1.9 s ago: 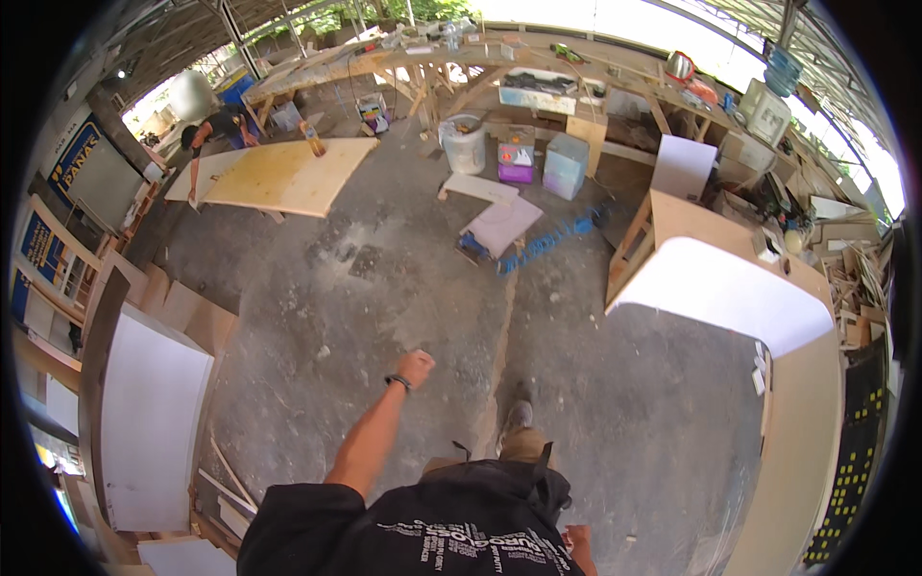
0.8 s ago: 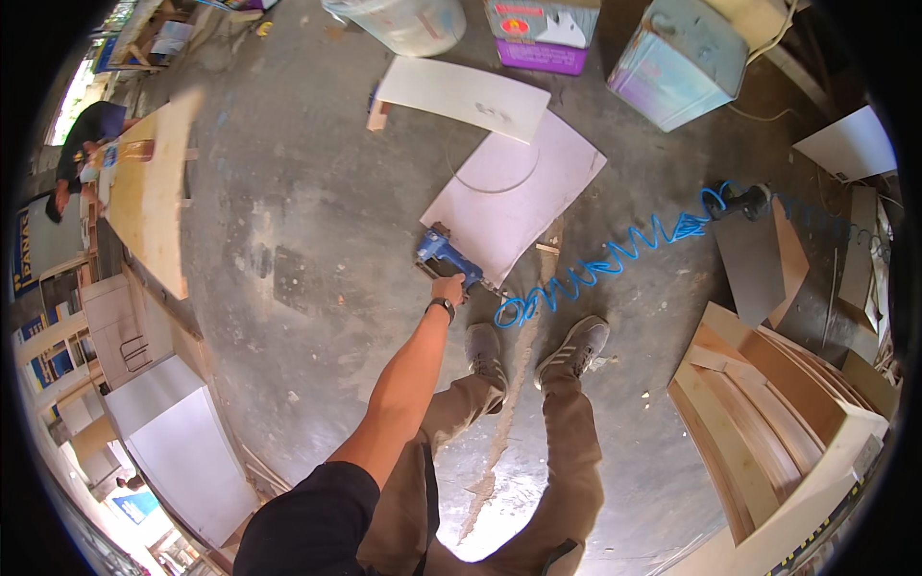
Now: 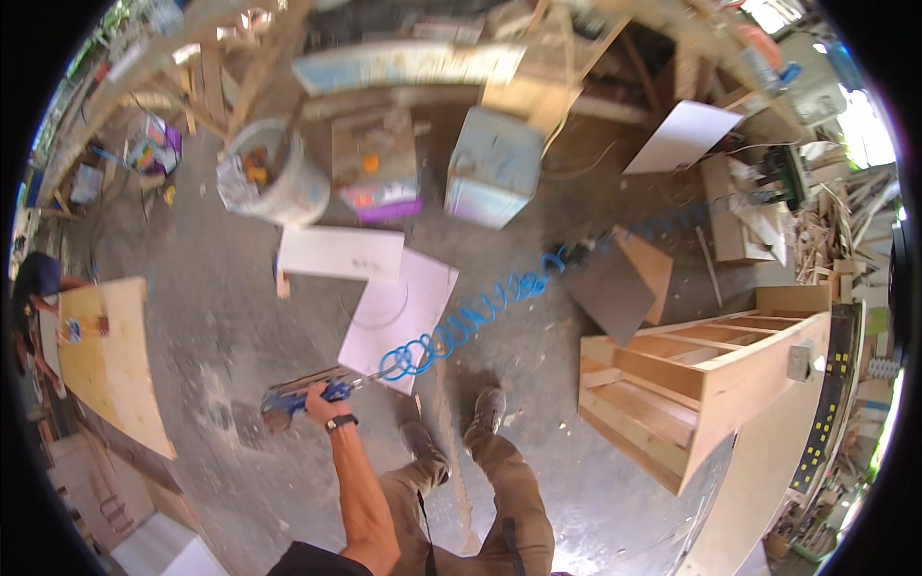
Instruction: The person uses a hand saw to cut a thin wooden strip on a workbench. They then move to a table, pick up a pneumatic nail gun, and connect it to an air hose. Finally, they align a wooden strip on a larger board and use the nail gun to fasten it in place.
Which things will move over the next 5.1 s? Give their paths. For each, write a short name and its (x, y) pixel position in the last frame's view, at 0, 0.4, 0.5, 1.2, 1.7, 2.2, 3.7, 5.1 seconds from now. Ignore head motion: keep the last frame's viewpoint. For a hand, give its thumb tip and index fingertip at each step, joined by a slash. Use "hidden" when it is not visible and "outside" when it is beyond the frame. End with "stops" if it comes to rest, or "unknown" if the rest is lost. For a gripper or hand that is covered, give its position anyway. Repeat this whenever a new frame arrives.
blue pneumatic nail gun: (303, 399) (126, 107) outside hidden hidden hidden outside outside
blue coiled air hose: (468, 317) (600, 165) (570, 133) (811, 206) (775, 155) (736, 150) (729, 189) (768, 92)
left hand: (321, 382)/(311, 380) (281, 44)/(202, 37) outside unknown
right hand: (536, 548)/(530, 553) (563, 524)/(556, 528) (591, 497)/(581, 502) unknown

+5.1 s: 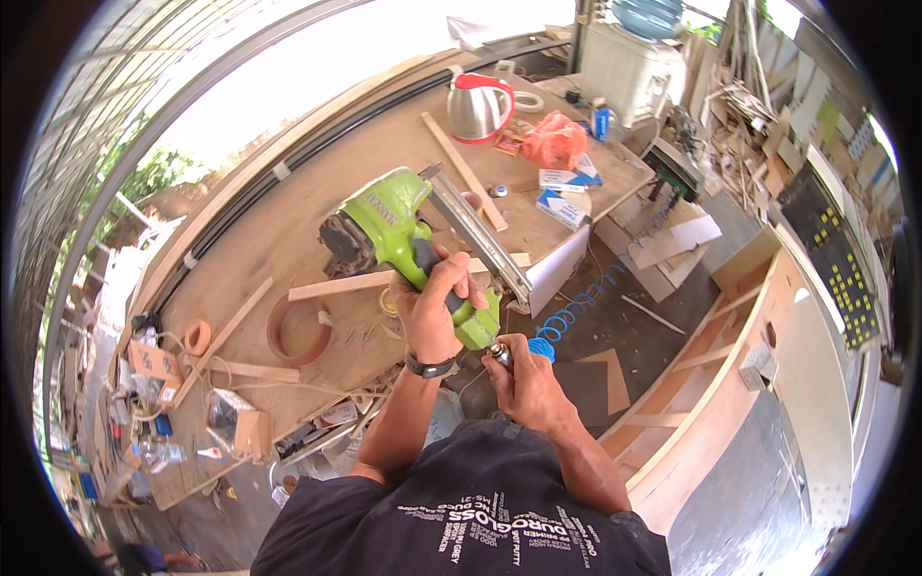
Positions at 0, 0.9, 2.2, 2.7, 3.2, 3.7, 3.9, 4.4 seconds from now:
green pneumatic nail gun: (418, 245) (732, 325) (786, 284) (787, 271) (747, 240) (717, 251) (720, 239) (739, 211)
blue coiled air hose: (545, 343) (612, 325) (726, 339) (731, 332) (735, 336) (705, 329) (700, 316) (697, 283)
left hand: (457, 258)/(448, 254) (699, 347)/(718, 306) (748, 290)/(761, 255) (741, 283)/(730, 269) (725, 218)/(721, 224) (682, 209)/(678, 213) (668, 189)/(667, 191) (639, 154)/(644, 149)
right hand: (485, 365)/(500, 345) (670, 343)/(684, 329) (775, 297)/(772, 298) (774, 289)/(770, 291) (756, 255)/(752, 261) (728, 253)/(725, 257) (727, 245)/(724, 247) (741, 218)/(737, 222)

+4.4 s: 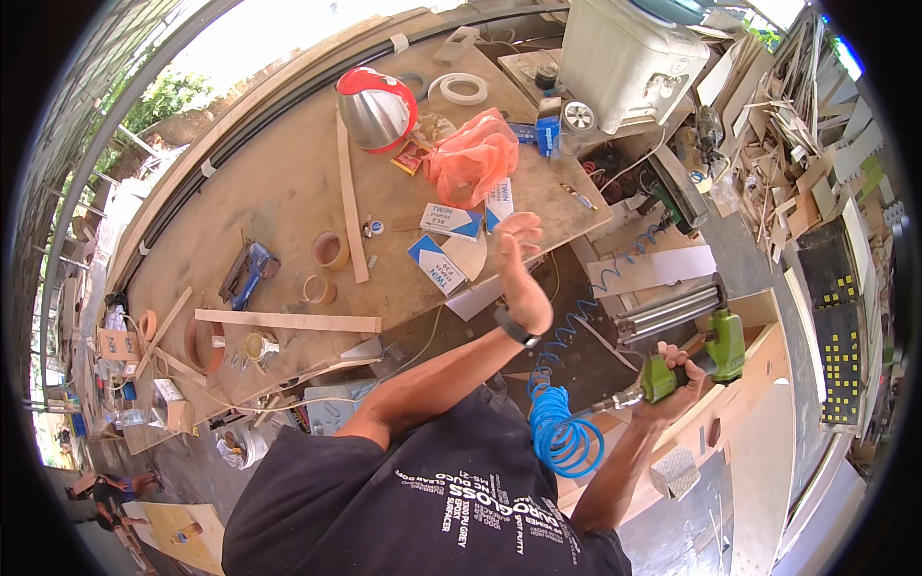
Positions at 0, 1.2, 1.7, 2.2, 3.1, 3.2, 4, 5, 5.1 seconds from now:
green pneumatic nail gun: (694, 343) (685, 407) (682, 411) (681, 422) (695, 431) (696, 430) (700, 422) (759, 359) (760, 351)
blue coiled air hose: (562, 432) (566, 429) (559, 426) (563, 429) (569, 433) (569, 432) (576, 421) (662, 402) (664, 396)
silver nail strips: hidden (505, 287) (464, 285) (483, 282) (517, 278) (521, 283) (488, 244) hidden hidden
left hand: (521, 243)/(547, 226) (504, 270)/(510, 264) (458, 304)/(458, 297) (447, 298)/(448, 290) (527, 287)/(517, 287) (521, 276)/(512, 276) (498, 236)/(495, 244) (480, 233)/(472, 231) (479, 232)/(469, 230)
right hand: (687, 362)/(676, 365) (680, 417)/(673, 418) (675, 417)/(667, 418) (676, 432)/(669, 431) (689, 437)/(683, 436) (690, 435)/(684, 434) (694, 431)/(686, 431) (753, 370)/(749, 369) (755, 360)/(751, 359)

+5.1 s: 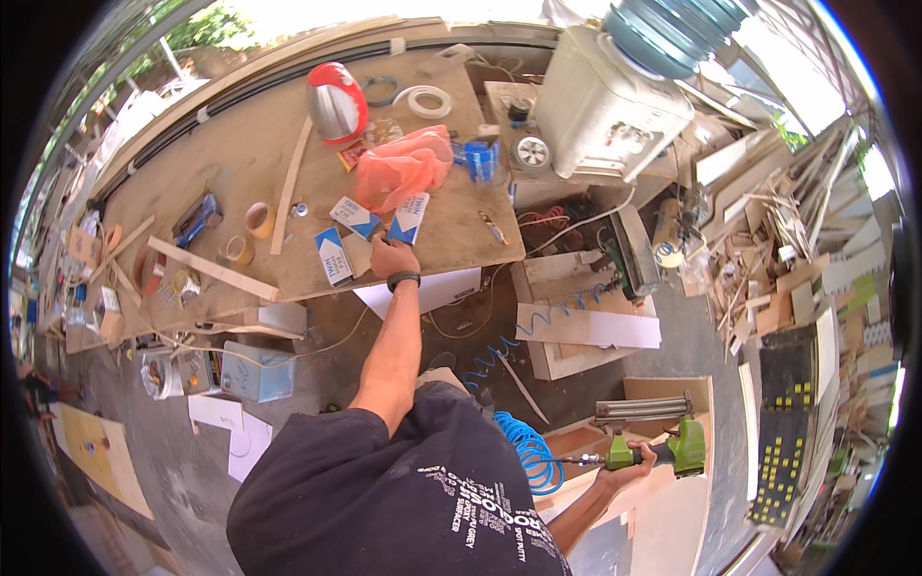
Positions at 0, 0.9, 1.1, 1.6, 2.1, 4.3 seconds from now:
green pneumatic nail gun: (655, 439) (658, 401) (655, 406) (647, 414) (641, 408) hidden
blue coiled air hose: (529, 452) (543, 435) (541, 435) (537, 438) (531, 435) (633, 413)
left hand: (392, 238)/(383, 234) (407, 247)/(388, 241) (408, 254)/(392, 251) (399, 247)/(391, 251) (399, 251)/(391, 252) (540, 359)/(529, 356)
right hand: (646, 447)/(642, 445) (652, 411)/(647, 412) (649, 415)/(645, 416) (641, 423)/(638, 424) (638, 415)/(633, 416) unknown

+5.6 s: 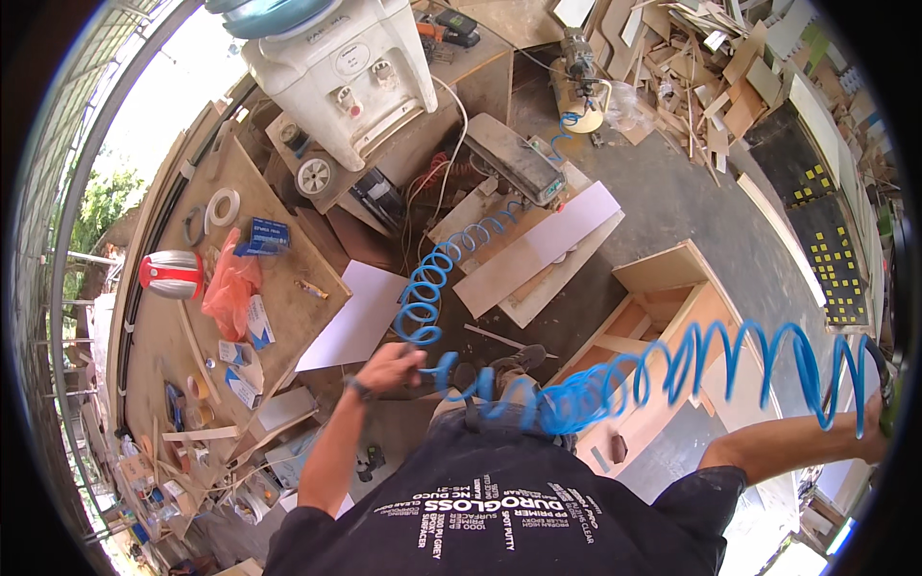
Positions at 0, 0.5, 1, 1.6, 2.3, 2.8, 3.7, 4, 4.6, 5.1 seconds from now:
green pneumatic nail gun: hidden hidden hidden (894, 320) (886, 263) (854, 253) (847, 259) (857, 283) (862, 311) (867, 264)
blue coiled air hose: (576, 399) (736, 426) (704, 305) (789, 154) (802, 137) (799, 162) (793, 206) (807, 233) (820, 225) (815, 214)
silver nail strips: hidden hidden (736, 180) (713, 51) (771, 73) (738, 89) hidden hidden hidden hidden
left hand: (420, 355)/(419, 366) (681, 381)/(661, 384) (744, 196)/(729, 198) (730, 69)/(725, 76) (781, 88)/(774, 88) (742, 97)/(742, 100) (752, 151)/(753, 150) (762, 165)/(763, 165) (778, 169)/(780, 169) (770, 166)/(773, 167)

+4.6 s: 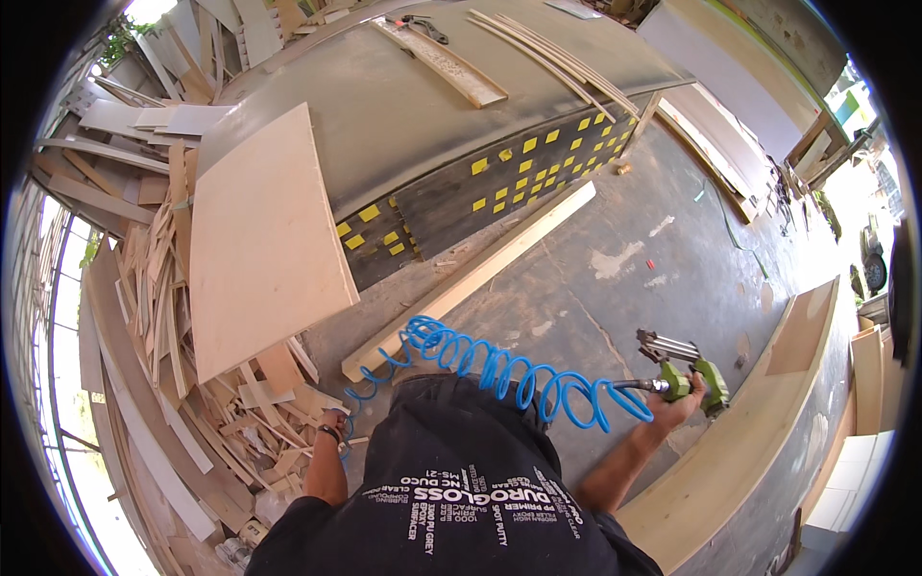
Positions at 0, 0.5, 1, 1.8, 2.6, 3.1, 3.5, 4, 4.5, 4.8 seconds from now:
green pneumatic nail gun: (686, 373) (598, 220) (509, 86) (546, 87) (531, 80) (531, 80) (531, 80) (531, 80) hidden hidden
blue coiled air hose: (454, 350) (441, 332) (446, 294) (499, 276) (465, 295) stops
silver nail strips: hidden hidden hidden hidden (514, 249) (512, 252) (460, 207) (415, 182) (355, 175) (367, 177)
left hand: (342, 412)/(340, 414) (341, 402)/(342, 401) (388, 401)/(392, 403) (453, 350)/(450, 358) (500, 250)/(503, 241) (502, 250)/(503, 243) (428, 249)/(440, 233) (401, 195)/(402, 195) (571, 393)/(575, 396) (669, 368)/(671, 364)
right hand: (699, 378)/(696, 377) (603, 213)/(601, 218) (507, 80)/(508, 85) (552, 79)/(550, 84) (500, 144)/(492, 154) (524, 242)/(525, 247) (469, 195)/(468, 198) (422, 179)/(422, 182) (360, 171)/(356, 167) (390, 200)/(384, 193)

